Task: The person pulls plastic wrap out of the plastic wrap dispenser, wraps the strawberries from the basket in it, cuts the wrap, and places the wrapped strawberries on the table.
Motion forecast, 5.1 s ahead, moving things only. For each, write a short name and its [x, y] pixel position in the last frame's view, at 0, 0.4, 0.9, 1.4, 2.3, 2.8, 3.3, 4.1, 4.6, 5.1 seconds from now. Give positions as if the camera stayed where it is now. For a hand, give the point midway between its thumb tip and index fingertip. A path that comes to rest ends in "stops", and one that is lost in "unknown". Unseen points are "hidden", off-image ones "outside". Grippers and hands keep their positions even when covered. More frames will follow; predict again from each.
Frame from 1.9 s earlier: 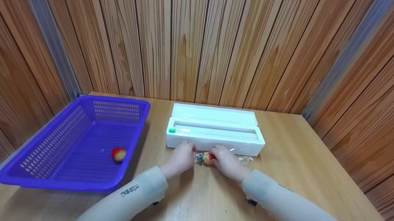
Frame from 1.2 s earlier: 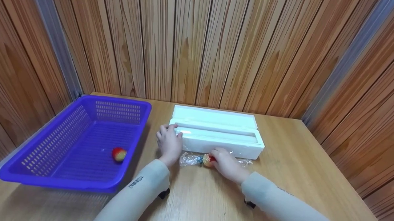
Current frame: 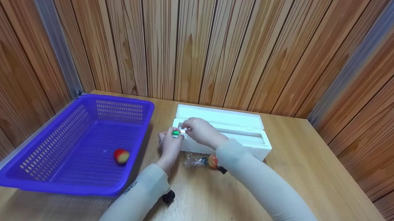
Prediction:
green sliding cutter: [176, 133] [175, 134] hidden hidden [176, 134] [179, 134] [192, 136] stops
left hand: [185, 134] [184, 132] [182, 133] [179, 131] [185, 134] [186, 134] [184, 136] [193, 132] [193, 132] [193, 135]
right hand: [187, 132] [179, 131] [177, 131] [177, 131] [183, 135] [184, 135] [193, 136] stops

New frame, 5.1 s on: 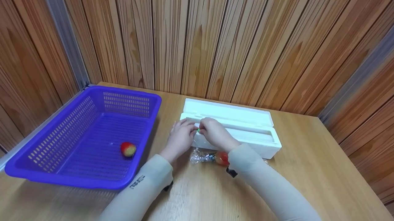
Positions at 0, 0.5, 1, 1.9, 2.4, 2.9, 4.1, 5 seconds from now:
red strawberry with green top: [222, 158] [222, 158] [222, 158] [222, 158] [222, 158] [222, 158] [226, 159] [222, 173]
clear plastic wrap sheet: [211, 157] [211, 157] [211, 157] [211, 157] [211, 157] [211, 157] [232, 154] [230, 173]
green sliding cutter: [199, 131] [205, 131] [229, 135] [271, 142] [275, 143] stops
left hand: [200, 131] [199, 130] [198, 130] [199, 131] [199, 131] [200, 125] [226, 156] [221, 173]

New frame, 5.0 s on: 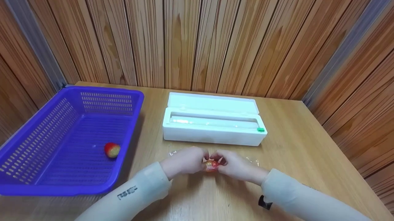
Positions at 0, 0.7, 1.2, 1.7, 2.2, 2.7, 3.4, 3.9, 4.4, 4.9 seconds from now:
red strawberry with green top: [211, 165] [213, 163] [210, 162] [218, 143] [215, 139] [210, 132] [223, 138] [220, 141] [219, 143] [224, 148]
clear plastic wrap sheet: [213, 166] [216, 165] [207, 160] [211, 141] [210, 138] [208, 132] [221, 135] [219, 138] [219, 140] [225, 145]
left hand: [210, 164] [207, 160] [204, 158] [203, 142] [212, 138] [211, 131] [216, 136] [214, 132] [219, 141] [223, 146]
right hand: [216, 164] [217, 155] [213, 162] [217, 146] [215, 141] [223, 134] [231, 130] [228, 132] [227, 134] [227, 142]

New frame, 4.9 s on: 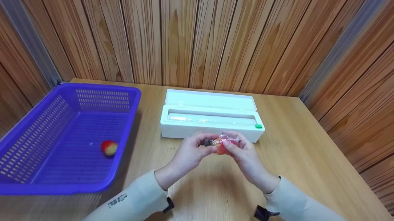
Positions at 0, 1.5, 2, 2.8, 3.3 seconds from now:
red strawberry with green top: [222, 145] [290, 131] [284, 134] stops
clear plastic wrap sheet: [223, 142] [288, 130] [283, 133] stops
left hand: [222, 143] [206, 157] [204, 158] [203, 160] [195, 150]
right hand: [226, 139] [288, 130] [284, 134] stops

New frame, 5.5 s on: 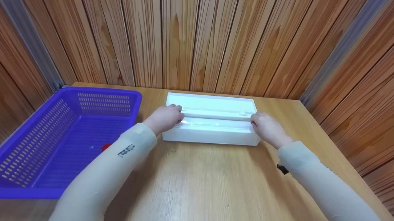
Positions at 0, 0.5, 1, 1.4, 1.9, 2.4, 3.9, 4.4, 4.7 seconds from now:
clear plastic wrap sheet: [216, 123] [217, 122] [216, 121] [215, 120] [215, 120] [213, 117] [213, 115] [215, 111] [216, 108]
left hand: [185, 120] [185, 121] [185, 120] [183, 116] [185, 120] [184, 107] [178, 106] [178, 98] [179, 94]
right hand: [254, 125] [254, 117] [256, 113] [255, 112] [248, 113] [249, 112] [254, 110] [259, 104] [262, 99]

